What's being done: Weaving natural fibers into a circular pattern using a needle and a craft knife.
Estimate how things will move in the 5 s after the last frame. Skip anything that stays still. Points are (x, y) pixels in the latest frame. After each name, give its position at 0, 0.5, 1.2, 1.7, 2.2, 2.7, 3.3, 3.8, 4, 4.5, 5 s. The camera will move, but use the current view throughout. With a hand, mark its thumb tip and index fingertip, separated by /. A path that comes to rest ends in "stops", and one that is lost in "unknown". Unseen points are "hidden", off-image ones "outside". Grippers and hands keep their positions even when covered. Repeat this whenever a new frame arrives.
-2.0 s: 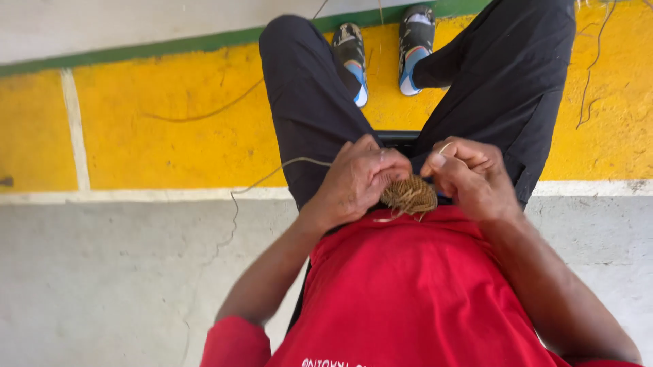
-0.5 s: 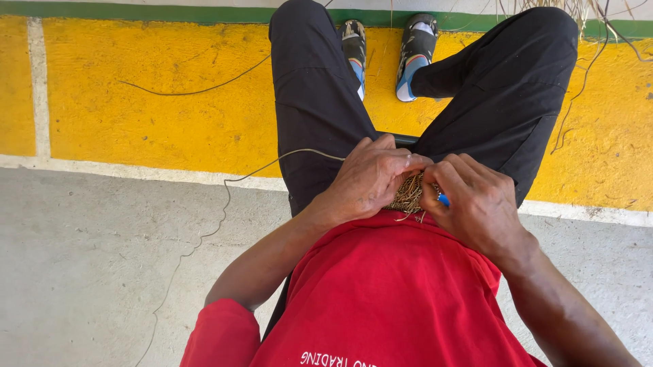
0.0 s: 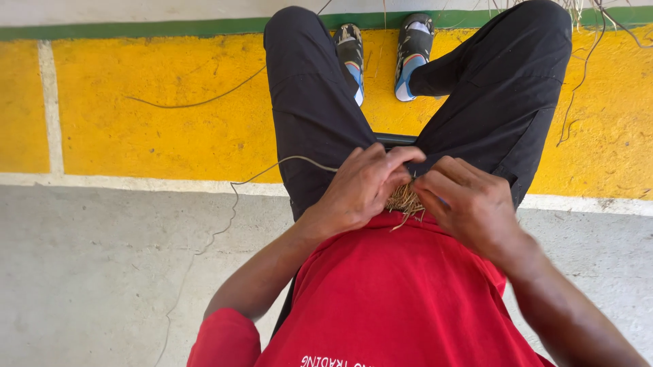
round woven fiber disc: (405, 197) (412, 210) (416, 198) (408, 194) (410, 193) (411, 195) (419, 194) (412, 191) (414, 195) (405, 186) (412, 194)
left hand: (407, 181)/(419, 164) (409, 199)/(409, 191) (410, 184)/(410, 181) (411, 166)/(406, 169) (411, 168)/(425, 168) (418, 173)/(431, 170) (424, 175)/(416, 170) (420, 165)/(416, 166) (423, 167)/(415, 167) (413, 156)/(422, 156) (421, 166)/(434, 165)
right hand: (421, 190)/(430, 185) (423, 199)/(420, 188) (451, 159)/(449, 178) (431, 163)/(426, 163) (442, 181)/(431, 175) (435, 183)/(442, 178) (442, 168)/(432, 157) (445, 149)/(437, 148) (434, 162)/(433, 170) (443, 150)/(438, 149) (439, 181)/(439, 171)

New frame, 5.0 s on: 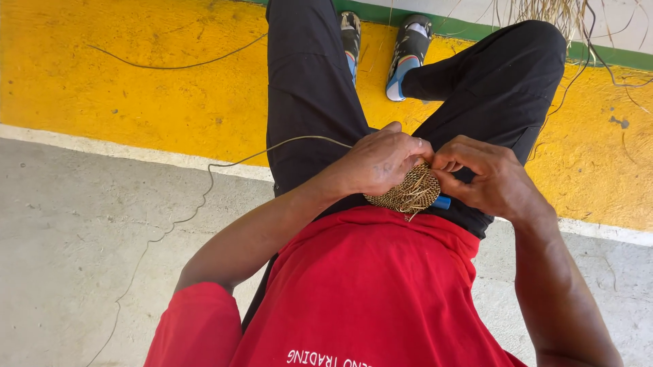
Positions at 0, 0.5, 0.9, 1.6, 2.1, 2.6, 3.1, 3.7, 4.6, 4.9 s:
round woven fiber disc: (407, 188) (408, 189) (415, 190) (417, 193) (415, 193) (419, 198) (413, 199) (414, 188) (406, 174) (402, 175)
left hand: (419, 161)/(431, 162) (425, 164)/(432, 157) (424, 166)/(425, 159) (422, 174)/(415, 174) (425, 172)/(416, 172) (428, 177)/(427, 171) (403, 207)/(406, 195) (407, 179)/(411, 170) (397, 161)/(417, 147) (400, 171)/(400, 148)
right hand: (436, 177)/(438, 168) (440, 179)/(445, 172) (429, 180)/(445, 174) (428, 185)/(441, 183) (426, 186)/(439, 182) (431, 186)/(446, 182) (425, 201)/(416, 185) (436, 182)/(433, 167) (420, 175)/(417, 154) (414, 173)/(410, 154)

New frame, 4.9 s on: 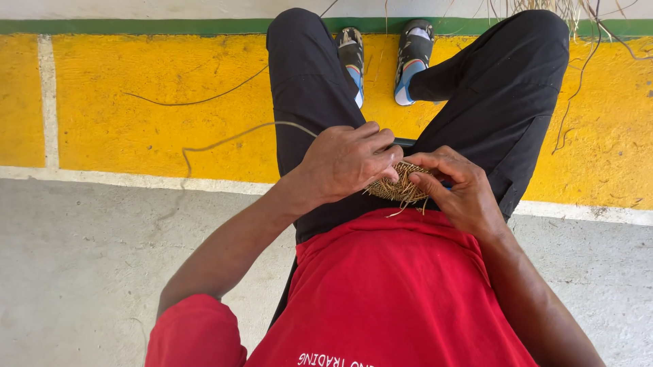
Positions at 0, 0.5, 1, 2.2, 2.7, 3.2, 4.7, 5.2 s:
round woven fiber disc: (400, 181) (405, 181) (391, 168) (393, 169) (409, 178) (410, 177) (379, 138) (382, 148)
blue-handled needle awl: (436, 193) (436, 193) (436, 193) (435, 190) (442, 206) (442, 205) (391, 143) (402, 149)
left hand: (396, 178)/(393, 156) (401, 168)/(410, 157) (384, 149)/(374, 142) (395, 160)/(384, 151) (408, 176)/(398, 166) (410, 176)/(402, 164) (379, 131)/(372, 123) (382, 133)/(377, 126)
right hand: (412, 178)/(406, 160) (416, 175)/(413, 158) (438, 162)/(435, 147) (423, 192)/(419, 166) (429, 207)/(427, 181) (424, 206)/(428, 173) outside outside

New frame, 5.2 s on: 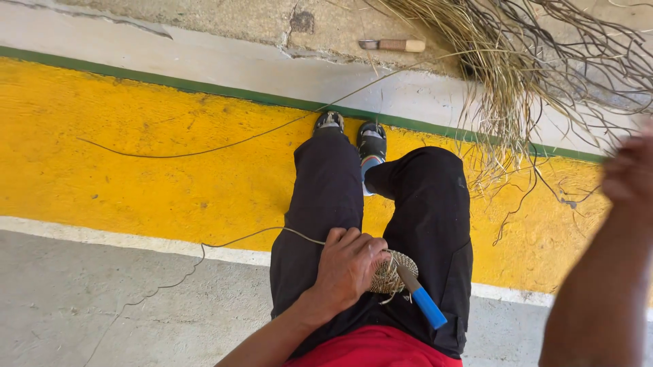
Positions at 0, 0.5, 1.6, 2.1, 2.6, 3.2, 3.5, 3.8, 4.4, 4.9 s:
round woven fiber disc: (390, 272) (392, 283) (399, 288) (393, 282) (386, 280) (403, 273) (401, 264) (400, 266) (395, 264) (390, 263)
blue-handled needle awl: (419, 295) (434, 308) (443, 316) (435, 306) (427, 312) (435, 317) (426, 331) (435, 331) stops
long pale fiber strand: hidden hidden (488, 245) (495, 266) (470, 230) (442, 193) (422, 193) (414, 208) (495, 269) (495, 251)
left hand: (390, 256)/(385, 249) (391, 257)/(391, 236) (392, 258)/(397, 251) (381, 251)/(387, 244) (382, 264)/(381, 255) (409, 264)/(405, 258) (404, 256)/(400, 249) (404, 254)/(401, 251) (392, 251)/(396, 246) (390, 249)/(391, 244)

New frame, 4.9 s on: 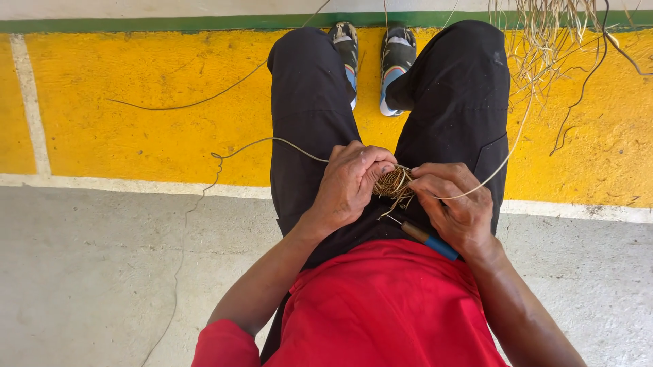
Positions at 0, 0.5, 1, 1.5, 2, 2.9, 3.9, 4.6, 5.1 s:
round woven fiber disc: (393, 181) (393, 190) (390, 190) (396, 198) (385, 199) (399, 200) (413, 190) (409, 198) (424, 193)
long pale fiber strand: (513, 151) (506, 146) (508, 224) (530, 232) (522, 233) (522, 226) (429, 134) (460, 265) (481, 212)
left hand: (391, 166)/(394, 162) (391, 195)/(389, 182) (394, 202)/(372, 191) (391, 203)/(380, 193) (362, 197)/(357, 190) (398, 206)/(398, 194) (403, 169)/(404, 167) (405, 179)/(414, 173) (416, 176)/(421, 175)
right hand: (412, 187)/(416, 181) (409, 197)/(417, 188) (406, 209)/(417, 199) (414, 210)/(420, 199) (423, 218)/(403, 207) (420, 203)/(421, 165) (476, 5)/(475, 15) (423, 85)/(427, 84) unknown

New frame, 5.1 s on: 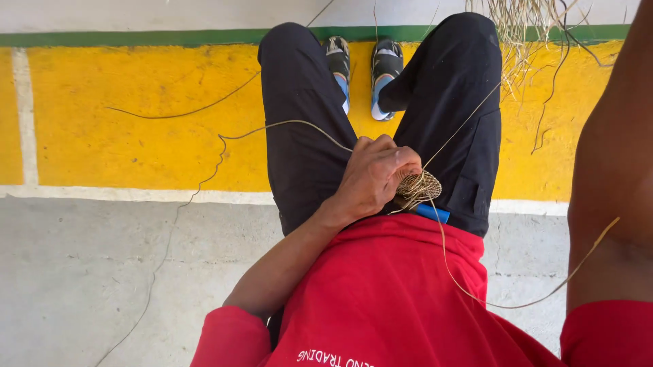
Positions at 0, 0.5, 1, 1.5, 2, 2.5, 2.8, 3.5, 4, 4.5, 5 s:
round woven fiber disc: (416, 187) (399, 178) (399, 173) (396, 173) (395, 177) (395, 179) (396, 179) (401, 183) (396, 156) (405, 167) (403, 169)
blue-handled needle awl: (423, 210) (423, 210) (423, 210) (423, 210) (423, 210) (423, 210) (423, 210) (423, 210) (413, 211) (433, 190) (421, 187)
long pale fiber strand: (469, 197) (485, 144) (500, 91) (496, 92) (501, 105) (499, 113) (495, 99) (504, 106) (426, 61) (439, 84) (430, 65)
left hand: (408, 171)/(413, 170) (407, 159)/(404, 157) (408, 171)/(409, 154) (406, 169)/(408, 151) (398, 161)/(409, 152) (399, 161)/(410, 153) (403, 157)/(398, 153) (411, 172)/(403, 162) (396, 147)/(386, 140) (409, 164)/(397, 153) (407, 169)/(395, 161)

